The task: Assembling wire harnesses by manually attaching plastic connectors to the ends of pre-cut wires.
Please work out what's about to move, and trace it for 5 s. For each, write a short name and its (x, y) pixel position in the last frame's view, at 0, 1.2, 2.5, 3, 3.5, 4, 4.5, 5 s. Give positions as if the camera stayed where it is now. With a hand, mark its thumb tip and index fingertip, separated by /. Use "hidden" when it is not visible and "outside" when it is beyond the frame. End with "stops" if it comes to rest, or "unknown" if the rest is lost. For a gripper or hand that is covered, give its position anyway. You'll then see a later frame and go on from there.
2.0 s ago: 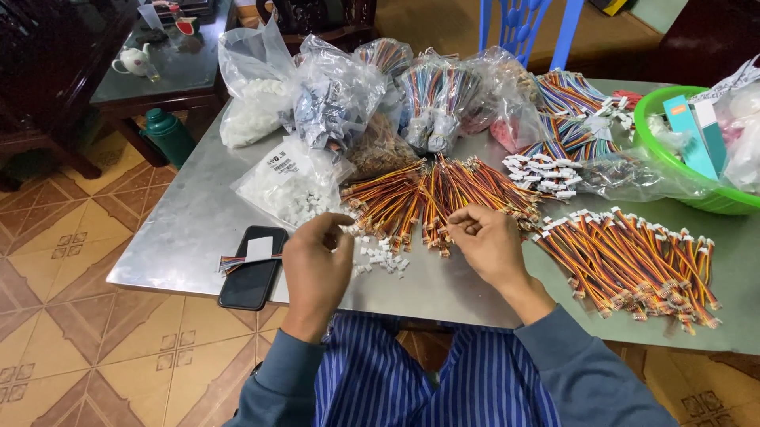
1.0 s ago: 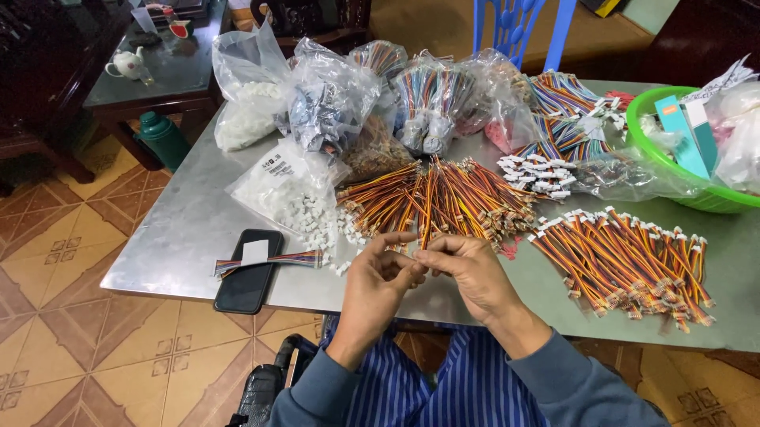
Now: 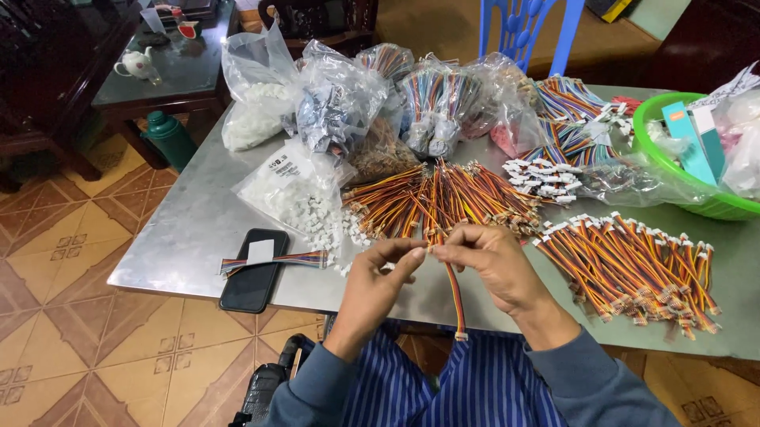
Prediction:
orange multi-strand wire: (455, 288) (420, 253) (437, 246) stops
left hand: (427, 251)/(425, 243) (412, 245)/(413, 254) (417, 245)/(417, 239) (419, 244)/(423, 235) (421, 245)/(427, 238) stops
right hand: (431, 250)/(443, 261) (413, 254)/(414, 260) (437, 247)/(440, 252) (438, 252)/(437, 255) (438, 254)/(436, 256) stops

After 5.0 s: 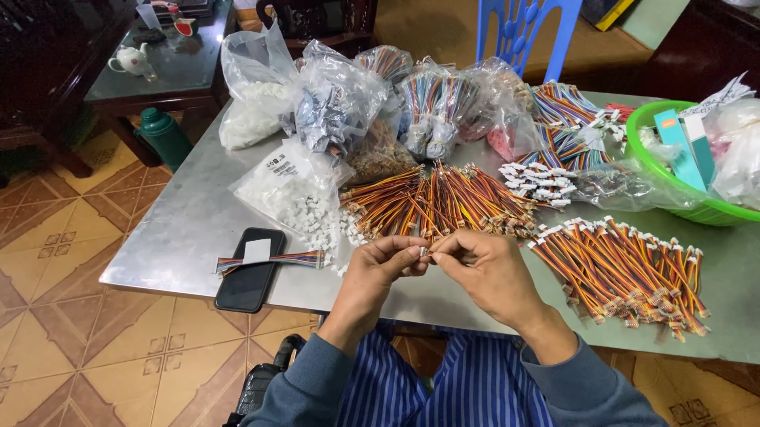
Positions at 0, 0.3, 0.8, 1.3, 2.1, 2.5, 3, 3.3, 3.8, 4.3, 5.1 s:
orange multi-strand wire: (432, 253) (435, 252) (437, 254) (434, 254) (432, 256) (433, 255) (434, 254) (433, 254) (434, 255) (483, 254) hidden
small white plastic connector: (424, 251) (426, 252) (430, 255) (426, 254) (423, 254) (426, 255) (427, 255) (426, 256) (426, 255) (472, 251) hidden
left hand: (419, 249)/(425, 242) (422, 253)/(427, 241) (424, 257)/(431, 244) (421, 256)/(425, 244) (417, 256)/(423, 246) (421, 257)/(424, 247) (423, 257)/(429, 247) (420, 256)/(425, 247) (422, 256)/(427, 248) (435, 252)/(436, 233) (408, 255)/(410, 245)
right hand: (436, 256)/(433, 263) (439, 260)/(433, 265) (445, 263)/(443, 269) (441, 255)/(437, 267) (434, 260)/(425, 268) (440, 257)/(430, 265) (439, 259)/(430, 266) (438, 261)/(427, 265) (433, 260)/(423, 263) (481, 255)/(477, 253) (432, 264)/(421, 252)

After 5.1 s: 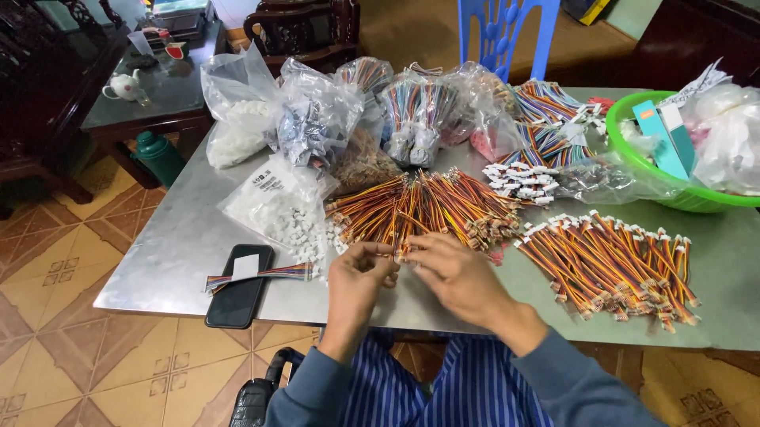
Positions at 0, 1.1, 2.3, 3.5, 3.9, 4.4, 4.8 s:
orange multi-strand wire: (400, 251) (404, 251) (432, 271) (439, 313) (406, 263) (420, 261) (415, 258)
left hand: (391, 263)/(392, 252) (403, 280)/(384, 245) (431, 313)/(423, 276) (402, 273)/(398, 275) (402, 263)/(401, 270) (391, 274)/(390, 273) (402, 264)/(401, 256)
right hand: (416, 270)/(405, 259) (397, 270)/(400, 274) (433, 247)/(433, 248) (398, 289)/(407, 294) (399, 270)/(400, 273) (416, 266)/(415, 269) (419, 261)/(418, 266)

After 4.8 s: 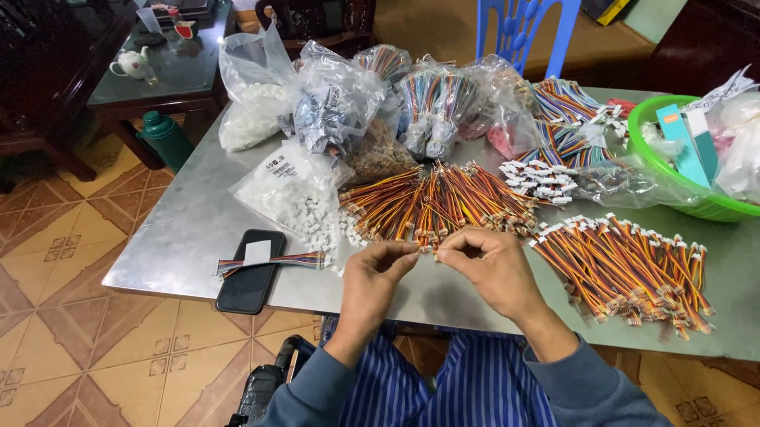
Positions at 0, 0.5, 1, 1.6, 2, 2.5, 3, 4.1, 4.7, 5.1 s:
orange multi-strand wire: (435, 251) (433, 257) (438, 258) (434, 257) (436, 257) (436, 257) (434, 259) (555, 233) hidden hidden
small white plastic connector: (419, 250) (424, 255) (429, 257) (427, 257) (429, 257) (429, 257) (426, 259) (543, 229) hidden hidden
left hand: (419, 257)/(418, 248) (419, 250)/(425, 246) (424, 255)/(428, 249) (423, 259)/(429, 245) (424, 258)/(432, 244) (426, 257)/(432, 244) (423, 260)/(430, 247) (478, 263)/(484, 255) (419, 268)/(417, 253) (432, 283)/(418, 275)
right hand: (438, 254)/(437, 260) (435, 262)/(434, 269) (440, 264)/(439, 273) (440, 257)/(432, 266) (440, 264)/(435, 263) (440, 260)/(432, 263) (434, 261)/(425, 264) (553, 220)/(563, 214) (440, 246)/(435, 264) (425, 248)/(443, 274)

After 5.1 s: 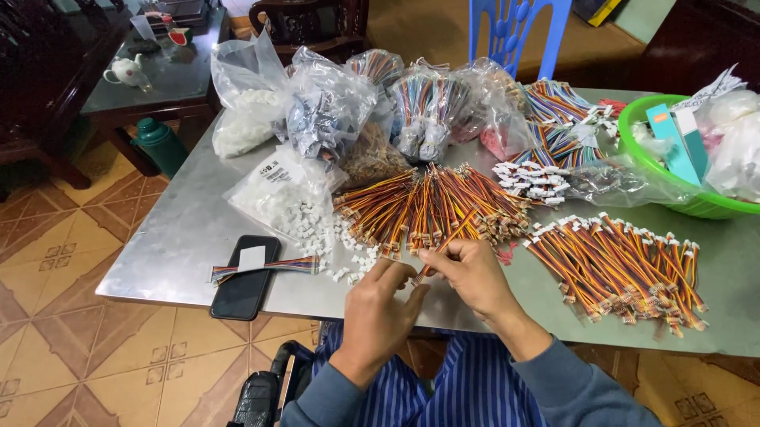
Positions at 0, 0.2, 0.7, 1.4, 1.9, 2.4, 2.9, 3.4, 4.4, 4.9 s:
orange multi-strand wire: (432, 261) (421, 262) (422, 247) (451, 288) (440, 316) (428, 257) (429, 258) (433, 254) (431, 258) (437, 261)
left hand: (427, 286)/(412, 278) (415, 276)/(419, 281) (422, 279)/(419, 286) (435, 294)/(434, 291) (419, 271)/(415, 273) (391, 266)/(389, 258) (387, 271)/(387, 268) (417, 254)/(416, 246) (419, 255)/(423, 248) (426, 263)/(432, 249)
right hand: (419, 252)/(438, 277) (420, 249)/(417, 266) (416, 266)/(417, 267) (439, 248)/(440, 249) (405, 289)/(415, 290) (426, 256)/(426, 260) (429, 259)/(427, 260) (438, 256)/(435, 260) (437, 261)/(431, 266) (442, 263)/(441, 268)

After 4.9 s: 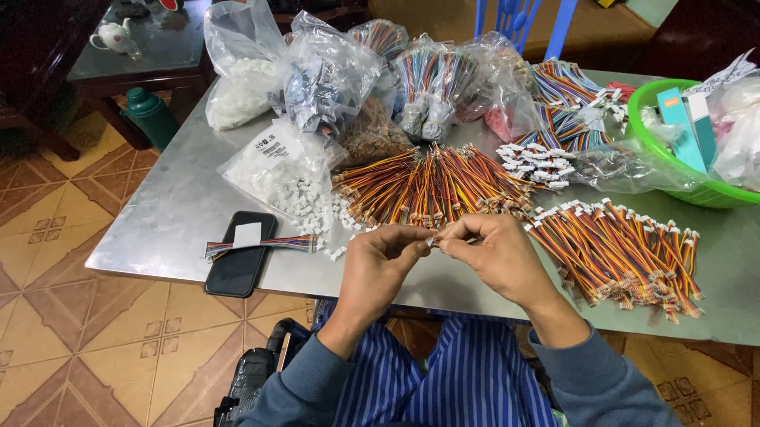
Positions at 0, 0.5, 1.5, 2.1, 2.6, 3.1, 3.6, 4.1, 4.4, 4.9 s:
orange multi-strand wire: (437, 242) (432, 240) (431, 243) (434, 247) (579, 222) hidden hidden hidden hidden hidden
orange multi-strand wire: hidden hidden hidden hidden hidden (400, 195) (405, 217) (426, 220) (442, 248) (438, 296)
small white plastic connector: (430, 241) (425, 240) (425, 242) (428, 247) (582, 209) hidden hidden hidden hidden hidden
left hand: (426, 243)/(433, 229) (418, 241)/(424, 230) (420, 243)/(425, 232) (424, 251)/(429, 242) (419, 215)/(404, 210) (387, 210)/(392, 205) (406, 250)/(390, 234) (424, 262)/(410, 237) (440, 286)/(425, 266) (424, 247)/(419, 247)
right hand: (443, 244)/(442, 249) (439, 241)/(432, 250) (435, 245)/(423, 250) (436, 250)/(429, 253) (555, 210)/(575, 208) (431, 250)/(425, 237) (415, 234)/(415, 230) (415, 239)/(418, 246) (442, 225)/(443, 223) (408, 264)/(416, 270)

